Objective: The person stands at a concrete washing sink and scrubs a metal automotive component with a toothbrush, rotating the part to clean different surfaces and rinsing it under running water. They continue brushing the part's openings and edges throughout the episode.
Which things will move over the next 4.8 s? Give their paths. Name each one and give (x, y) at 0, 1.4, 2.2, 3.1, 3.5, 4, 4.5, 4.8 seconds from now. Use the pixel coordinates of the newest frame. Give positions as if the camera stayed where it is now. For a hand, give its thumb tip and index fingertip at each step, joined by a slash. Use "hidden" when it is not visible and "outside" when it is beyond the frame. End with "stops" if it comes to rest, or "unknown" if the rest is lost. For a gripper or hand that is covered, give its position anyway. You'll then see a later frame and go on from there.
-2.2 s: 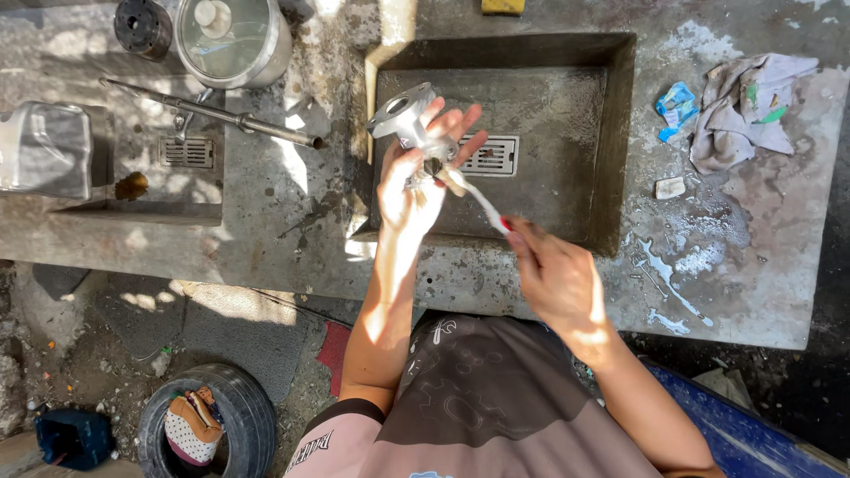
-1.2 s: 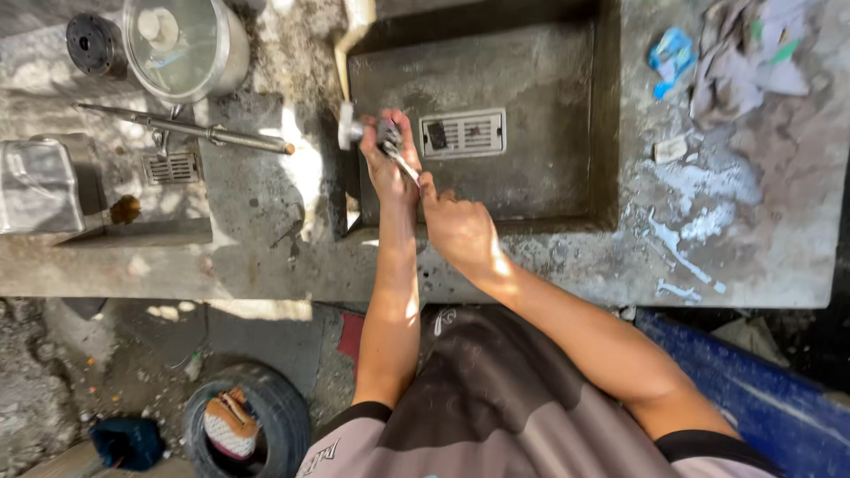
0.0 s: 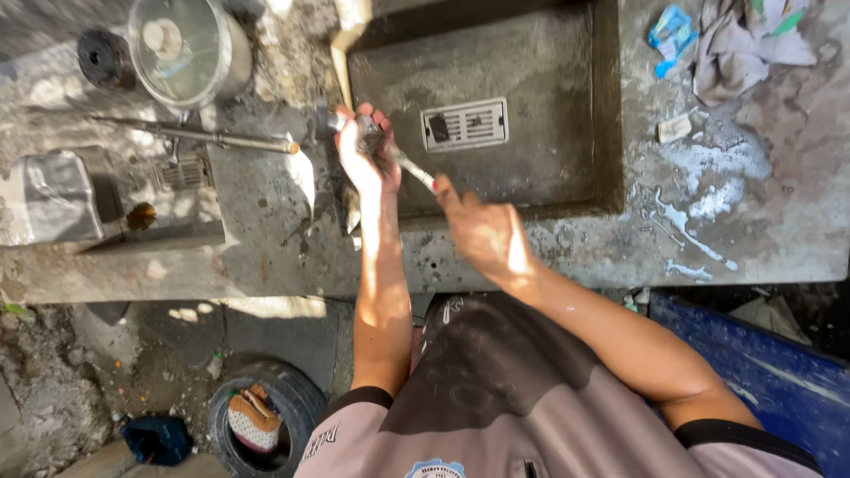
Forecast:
white and red toothbrush: (421, 175) (407, 154) (398, 177) (416, 172) (503, 179) (438, 211) (406, 183) (401, 179)
left hand: (347, 118)/(347, 106) (367, 130)/(361, 124) (359, 128)/(362, 124) (374, 136)/(372, 118) (353, 136)/(358, 123) (352, 136)/(365, 126) (367, 132)/(361, 113) (365, 125)/(366, 124)
right hand: (451, 205)/(444, 174) (449, 190)/(431, 152) (416, 195)/(411, 196) (451, 193)/(437, 161) (516, 203)/(518, 189) (468, 227)/(459, 196) (419, 204)/(415, 192) (419, 196)/(408, 186)

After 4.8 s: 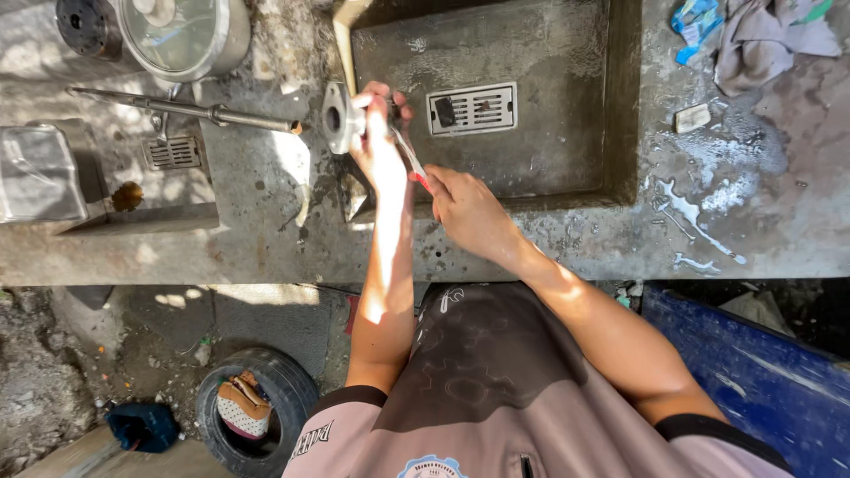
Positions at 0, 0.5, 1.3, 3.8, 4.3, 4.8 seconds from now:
flanged metal intake pipe: (359, 117) (388, 127) (391, 126) outside outside (470, 30)
white and red toothbrush: (412, 161) (447, 153) (433, 167) hidden hidden hidden
left hand: (374, 102)/(375, 101) (418, 111)/(405, 103) (397, 114)/(413, 115) outside outside outside
right hand: (430, 179)/(418, 169) (462, 159)/(455, 146) (445, 181)/(444, 172) unknown

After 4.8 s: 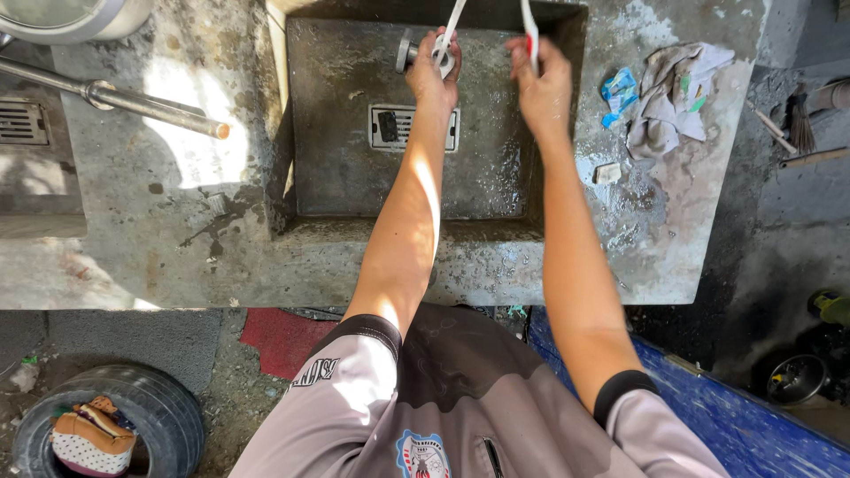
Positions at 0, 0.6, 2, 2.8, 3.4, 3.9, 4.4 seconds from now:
flanged metal intake pipe: (426, 56) (415, 73) (416, 84) (421, 81) (425, 78) (426, 80) (427, 96)
white and red toothbrush: hidden (414, 55) (442, 93) (444, 94) (456, 105) (460, 102) (431, 42)
left hand: outside (404, 28)/(417, 24) (408, 40)/(422, 36) (415, 29)/(442, 26) (441, 36)/(440, 22) (444, 51)/(393, 30) (420, 39)/(417, 38)

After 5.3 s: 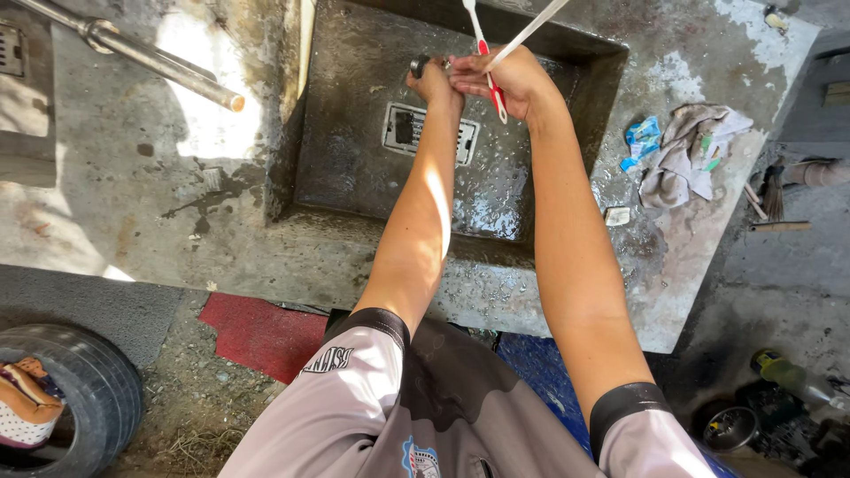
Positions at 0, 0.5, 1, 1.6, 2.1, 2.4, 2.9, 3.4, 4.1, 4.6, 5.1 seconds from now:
flanged metal intake pipe: (430, 66) (449, 70) hidden hidden hidden hidden (453, 99) (450, 79) (454, 82) (470, 77) (433, 98)
white and red toothbrush: (485, 56) (475, 45) (457, 68) (473, 67) (466, 62) (468, 79) (525, 81) (489, 74) (490, 54) (539, 72) (581, 87)
left hand: (430, 31)/(403, 42) (451, 20)/(425, 7) (416, 17)/(448, 28) (423, 31)/(453, 35) (422, 32)/(452, 34) (427, 29)/(457, 33) (462, 51)/(468, 53) (472, 65)/(453, 37) (459, 26)/(455, 23) (479, 36)/(461, 8) (420, 69)/(441, 70)
right hand: (418, 26)/(405, 36) outside/(418, 6) (427, 20)/(382, 16) (396, 98)/(391, 99) unknown

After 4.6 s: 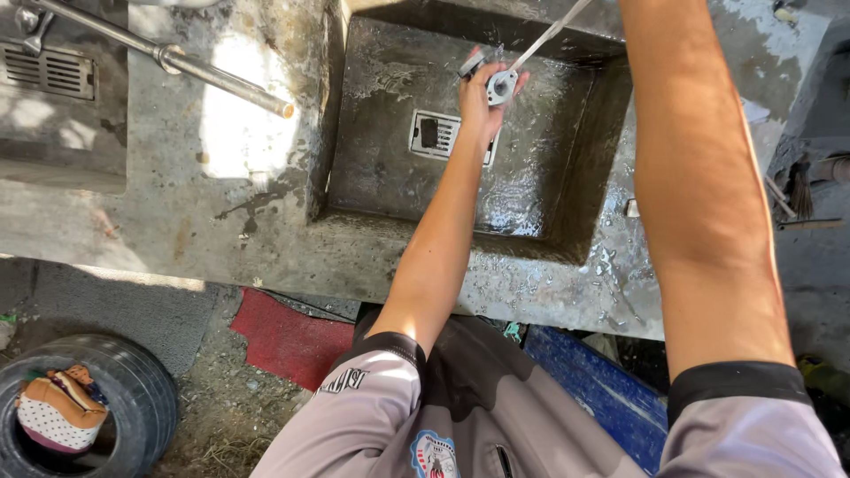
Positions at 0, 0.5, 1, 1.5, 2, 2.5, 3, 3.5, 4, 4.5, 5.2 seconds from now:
flanged metal intake pipe: (493, 81) (460, 100) (483, 144) (478, 162) (483, 172) (510, 214) (508, 218) (491, 217) (478, 213) (509, 223) (522, 227)
white and red toothbrush: (559, 71) (599, 84) (534, 213) (547, 228) (517, 200) (538, 195) (537, 192) (512, 196) (597, 236) (615, 242) (601, 240)
left hand: (500, 44)/(483, 19) (448, 74)/(468, 74) (479, 137)/(486, 142) (475, 185)/(475, 119) (494, 196)/(480, 140) (520, 251)/(534, 199) (516, 253)/(544, 214) (508, 248)/(524, 211) (495, 230)/(493, 209) (518, 237)/(522, 220) (533, 243)/(536, 227)

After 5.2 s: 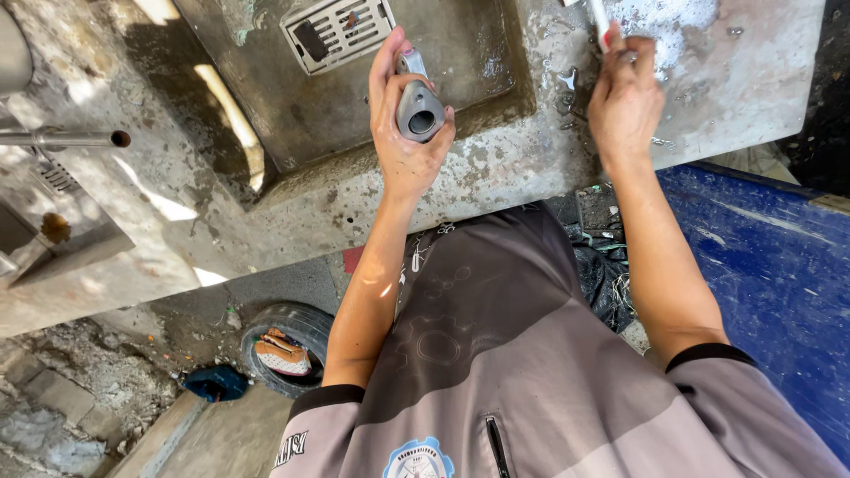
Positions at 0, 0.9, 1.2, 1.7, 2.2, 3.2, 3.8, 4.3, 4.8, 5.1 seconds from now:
flanged metal intake pipe: (417, 101) (388, 109) (387, 105) (401, 103) (397, 116) (376, 95) (355, 86) (356, 90) (346, 96) (348, 92)
white and red toothbrush: (602, 27) (610, 23) (577, 35) (574, 31) (566, 53) (393, 118) (384, 117) (378, 119) (373, 126) hidden
left hand: (448, 110)/(431, 92) (430, 122)/(398, 93) (425, 114)/(398, 92) (436, 113)/(417, 99) (429, 113)/(412, 95) (404, 99)/(388, 85) (380, 102)/(376, 83) (376, 106)/(371, 83) (379, 99)/(361, 92) (365, 101)/(362, 84)
right hand: (615, 59)/(615, 25) (627, 49)/(627, 17) (603, 67)/(604, 41) (600, 52)/(597, 29) (585, 78)/(574, 80) (427, 186)/(432, 183) (412, 168)/(406, 139) (403, 169)/(397, 130) (397, 173)/(388, 143) (390, 174)/(395, 168)

